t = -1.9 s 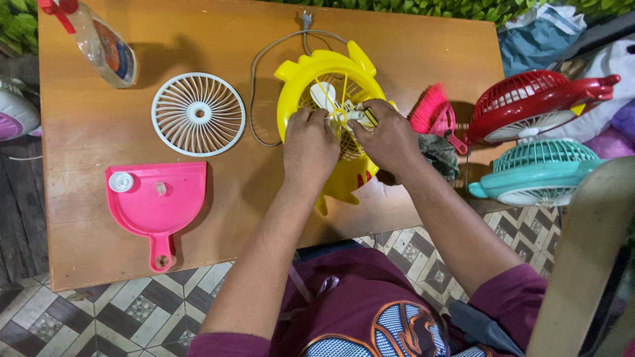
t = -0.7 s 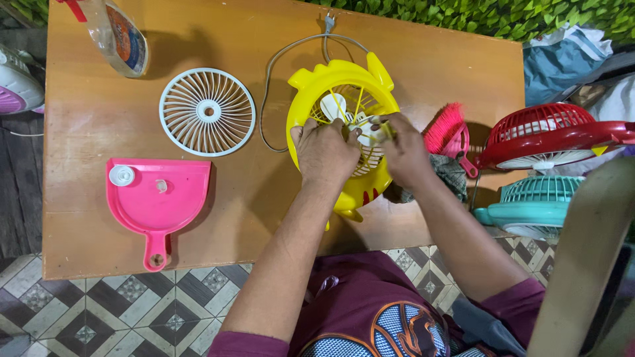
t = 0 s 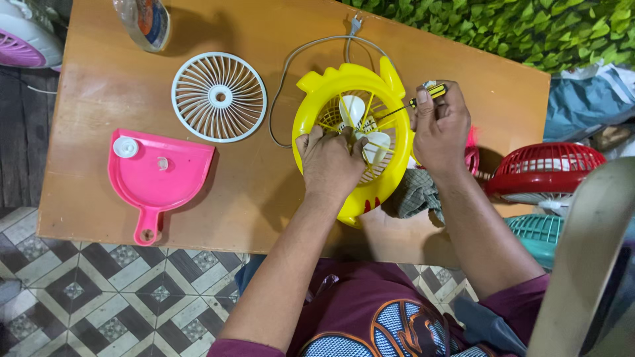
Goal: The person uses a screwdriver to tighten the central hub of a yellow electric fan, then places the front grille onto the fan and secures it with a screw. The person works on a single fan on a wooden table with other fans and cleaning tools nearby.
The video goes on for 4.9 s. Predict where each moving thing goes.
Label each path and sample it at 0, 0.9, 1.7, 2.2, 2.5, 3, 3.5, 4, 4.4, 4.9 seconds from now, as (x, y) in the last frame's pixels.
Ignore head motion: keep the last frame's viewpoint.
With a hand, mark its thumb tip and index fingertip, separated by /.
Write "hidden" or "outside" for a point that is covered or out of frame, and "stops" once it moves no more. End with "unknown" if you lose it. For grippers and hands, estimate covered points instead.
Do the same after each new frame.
yellow and black screwdriver: (414, 102) (406, 99) (399, 102) (418, 98) (425, 100) (456, 121) (423, 129) (416, 139) (409, 138) (434, 139)
left hand: (363, 143)/(351, 139) (363, 145)/(351, 138) (365, 145)/(353, 139) (365, 146)/(351, 138) (363, 146)/(348, 139) (365, 146)/(349, 135) (362, 152)/(356, 146) (359, 155)/(354, 147) (361, 145)/(351, 141) (390, 128)/(370, 118)
right hand: (420, 93)/(423, 95) (408, 91)/(410, 88) (400, 97)/(405, 94) (432, 80)/(425, 94) (440, 84)/(432, 96) (467, 106)/(457, 116) (410, 131)/(420, 130) (395, 149)/(408, 130) (394, 146)/(404, 131) (418, 147)/(424, 137)

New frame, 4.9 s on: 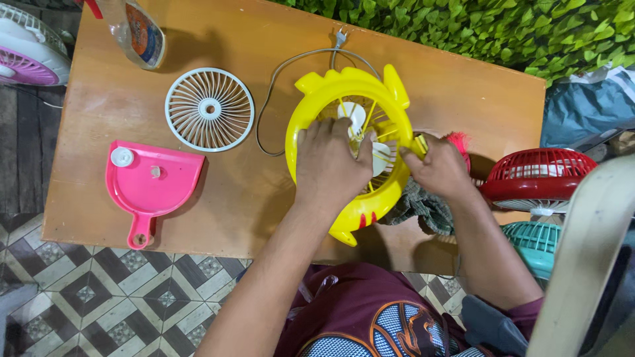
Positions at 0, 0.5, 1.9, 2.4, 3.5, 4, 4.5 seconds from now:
yellow electric fan: (349, 149) (417, 134) (448, 157) (442, 159) (345, 166) (341, 160) (341, 160)
yellow and black screwdriver: (420, 145) (497, 141) (525, 175) (522, 177) (411, 180) (444, 200) (412, 222)
left hand: (364, 135)/(345, 126) (305, 172)/(302, 167) (343, 121)/(337, 126) (348, 129)/(347, 114) (224, 201)/(218, 203) (245, 190)/(240, 188) (278, 194)/(282, 190)
right hand: (403, 153)/(410, 143) (472, 142)/(479, 125) (500, 175)/(506, 173) (495, 178)/(510, 175) (391, 179)/(404, 174) (440, 193)/(430, 203) (407, 215)/(400, 228)

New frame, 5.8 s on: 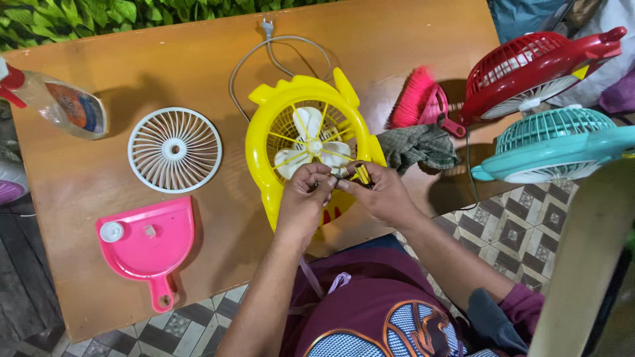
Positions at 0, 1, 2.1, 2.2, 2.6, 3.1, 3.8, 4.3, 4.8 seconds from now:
yellow and black screwdriver: (363, 175) (339, 147) (331, 152) (331, 156) (327, 163) stops
left hand: (333, 181)/(331, 171) (302, 165)/(305, 147) stops
right hand: (341, 183)/(339, 176) (321, 160)/(323, 157) (313, 161)/(326, 152) (316, 160)/(324, 151) (321, 164)/(325, 152) (317, 161)/(326, 152) (320, 164)/(326, 152) stops

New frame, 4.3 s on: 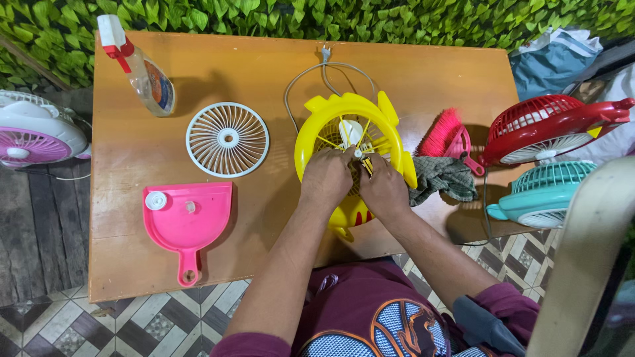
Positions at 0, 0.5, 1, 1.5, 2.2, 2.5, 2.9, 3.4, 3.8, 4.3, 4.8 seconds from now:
yellow and black screwdriver: (367, 167) (366, 166) (366, 167) (415, 145) (396, 147) (395, 147) (393, 147) (381, 155) (371, 157) stops
right hand: (361, 168)/(368, 161) (362, 168)/(367, 160) (363, 167)/(371, 160) (425, 140)/(432, 135) (403, 147)/(412, 139) (402, 147)/(411, 137) (400, 147)/(409, 138) (375, 157)/(392, 148) (379, 161)/(399, 154) (378, 158)/(396, 143) (377, 154)/(396, 145)

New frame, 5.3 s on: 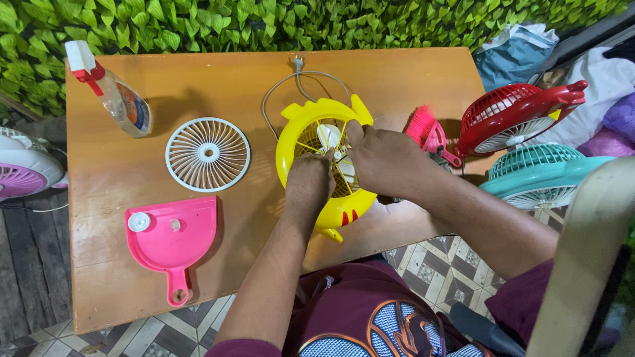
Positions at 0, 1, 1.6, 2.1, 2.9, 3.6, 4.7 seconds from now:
yellow and black screwdriver: (343, 157) (348, 155) hidden hidden (430, 151) (432, 178) (355, 138)
left hand: (325, 172)/(331, 153) (323, 167)/(330, 156) (320, 166)/(328, 154) (323, 164)/(328, 157) (314, 159)/(320, 151) (319, 149)/(325, 149) (337, 144)/(342, 153)
right hand: (355, 154)/(361, 137) (346, 154)/(359, 138) (346, 149)/(366, 132) (339, 149)/(362, 144) (444, 150)/(439, 154) (440, 158)/(438, 168) (343, 148)/(341, 137)

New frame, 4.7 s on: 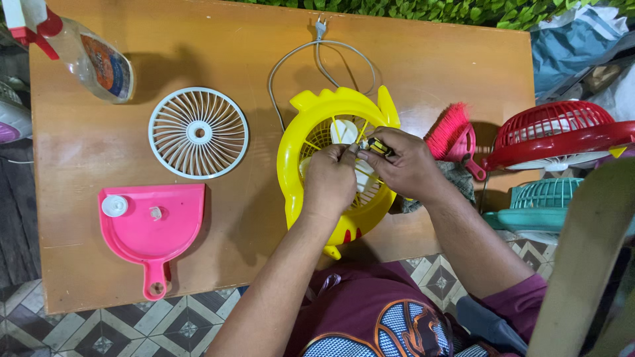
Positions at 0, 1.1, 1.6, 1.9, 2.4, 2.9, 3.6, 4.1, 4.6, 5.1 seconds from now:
yellow and black screwdriver: (377, 146) (354, 134) (351, 132) (352, 128) (353, 129) (358, 128) (367, 127) stops
left hand: (354, 149)/(356, 157) (331, 180)/(334, 166) (332, 178)/(333, 162) (333, 177)/(334, 163) (332, 178)/(332, 166) (332, 180)/(333, 155) (333, 178)/(340, 167) stops
right hand: (360, 155)/(360, 140) (347, 154)/(356, 146) stops

